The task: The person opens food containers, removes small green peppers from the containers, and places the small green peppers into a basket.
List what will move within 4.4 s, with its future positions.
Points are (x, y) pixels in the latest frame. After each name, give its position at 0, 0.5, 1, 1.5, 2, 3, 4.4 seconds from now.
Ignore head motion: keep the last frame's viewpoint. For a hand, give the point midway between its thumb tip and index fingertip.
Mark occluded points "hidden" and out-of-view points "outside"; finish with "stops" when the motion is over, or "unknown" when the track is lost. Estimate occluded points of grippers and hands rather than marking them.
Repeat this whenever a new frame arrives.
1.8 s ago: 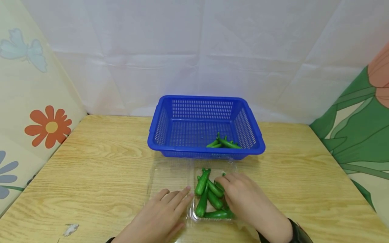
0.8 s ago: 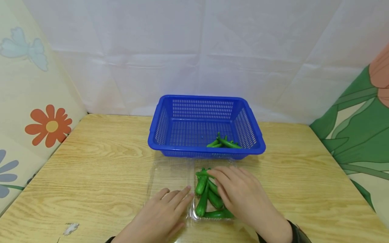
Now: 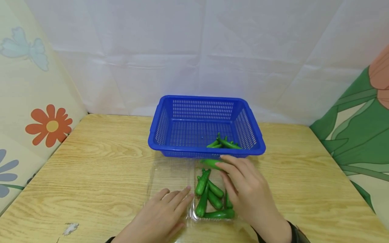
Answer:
small green pepper: (214, 164) (220, 160) (236, 148) (242, 147) (247, 148) (241, 144) (246, 145)
right hand: (227, 169) (232, 165) (247, 152) (252, 151) (253, 149) (252, 149) (236, 160)

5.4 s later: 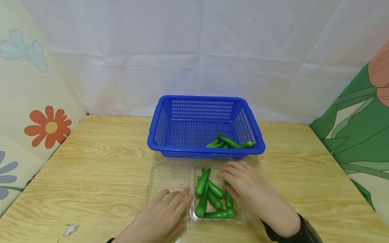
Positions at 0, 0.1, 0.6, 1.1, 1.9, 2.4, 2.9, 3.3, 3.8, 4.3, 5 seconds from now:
small green pepper: (229, 196) (229, 196) (229, 196) (228, 195) (227, 195) (227, 195) (226, 194) (225, 192) (226, 190) (226, 187) (224, 185)
right hand: (230, 183) (230, 186) (232, 197) (232, 200) (233, 198) (233, 198) (234, 200) (231, 198) (231, 196) (231, 191) (229, 189)

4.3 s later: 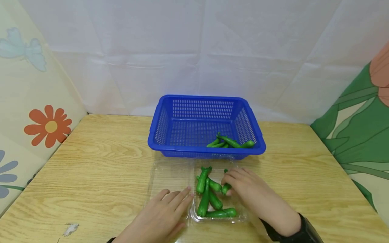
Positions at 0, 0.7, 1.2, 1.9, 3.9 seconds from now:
small green pepper: (227, 187) (225, 185) (221, 179) (220, 175) (234, 144)
right hand: (231, 191) (229, 189) (225, 181) (224, 176) (249, 148)

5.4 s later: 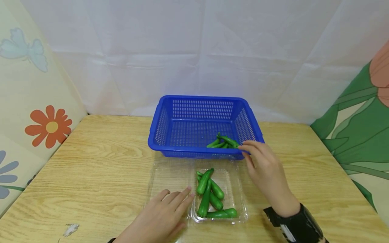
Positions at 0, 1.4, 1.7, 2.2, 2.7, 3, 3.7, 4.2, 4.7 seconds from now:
right hand: (249, 152) (219, 189) (218, 199) (213, 206) (213, 208) (211, 207) stops

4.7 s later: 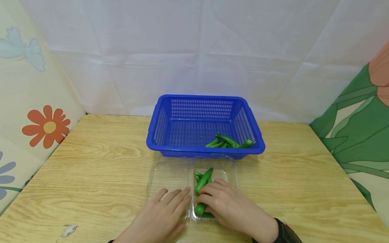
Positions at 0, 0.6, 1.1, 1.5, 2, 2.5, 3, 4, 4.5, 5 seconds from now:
small green pepper: (201, 207) (203, 202) (202, 196) (206, 191) (213, 170) (229, 155) (238, 147) (242, 145) (237, 145) (217, 145)
right hand: (209, 206) (210, 203) (208, 197) (213, 190) (224, 174) (240, 157) (248, 150) (253, 147) stops

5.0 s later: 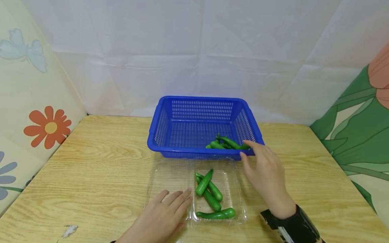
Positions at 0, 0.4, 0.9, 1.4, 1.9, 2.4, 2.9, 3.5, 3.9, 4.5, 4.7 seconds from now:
small green pepper: (204, 183) (204, 183) (204, 183) (204, 183) (204, 183) (204, 183) (203, 187) (206, 192) stops
right hand: (251, 148) (249, 149) (237, 156) (228, 165) (218, 179) (216, 186) (213, 189) (216, 192) stops

